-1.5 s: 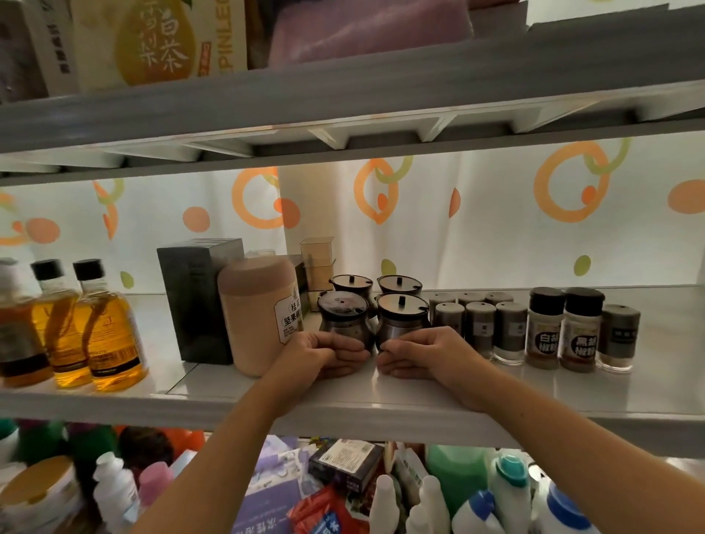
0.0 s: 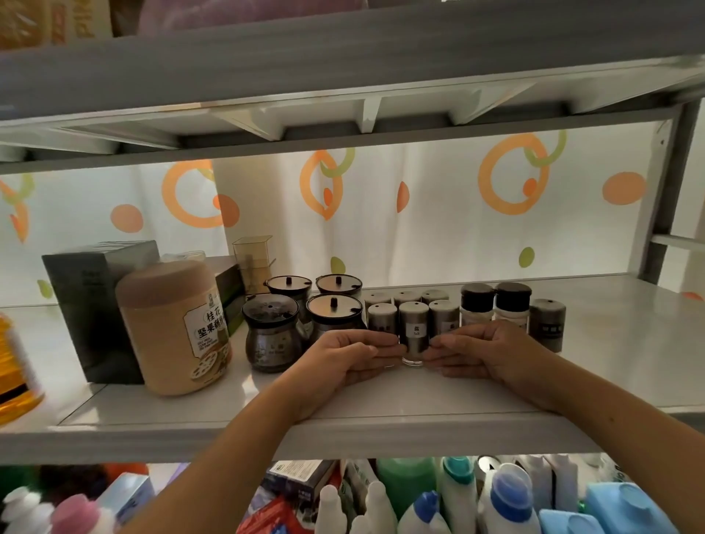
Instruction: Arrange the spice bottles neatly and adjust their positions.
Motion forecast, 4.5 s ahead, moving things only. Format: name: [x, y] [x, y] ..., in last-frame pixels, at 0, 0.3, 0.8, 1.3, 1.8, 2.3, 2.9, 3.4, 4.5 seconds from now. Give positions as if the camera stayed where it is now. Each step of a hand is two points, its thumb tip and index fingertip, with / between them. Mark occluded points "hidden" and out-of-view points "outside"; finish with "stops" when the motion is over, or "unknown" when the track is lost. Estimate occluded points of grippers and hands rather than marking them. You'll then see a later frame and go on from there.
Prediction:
left hand: [375, 350]/[396, 342] [374, 352]/[395, 339] [418, 357]/[444, 341] [468, 365]/[493, 347] [465, 359]/[488, 340] [464, 356]/[486, 337] [374, 364]/[397, 347] [364, 362]/[385, 345] [293, 345]/[315, 341]
right hand: [446, 341]/[428, 343] [442, 339]/[426, 342] [493, 335]/[467, 344] [541, 356]/[509, 351] [536, 352]/[505, 346] [531, 347]/[499, 342] [441, 345]/[418, 349] [429, 344]/[407, 346] [340, 364]/[341, 383]

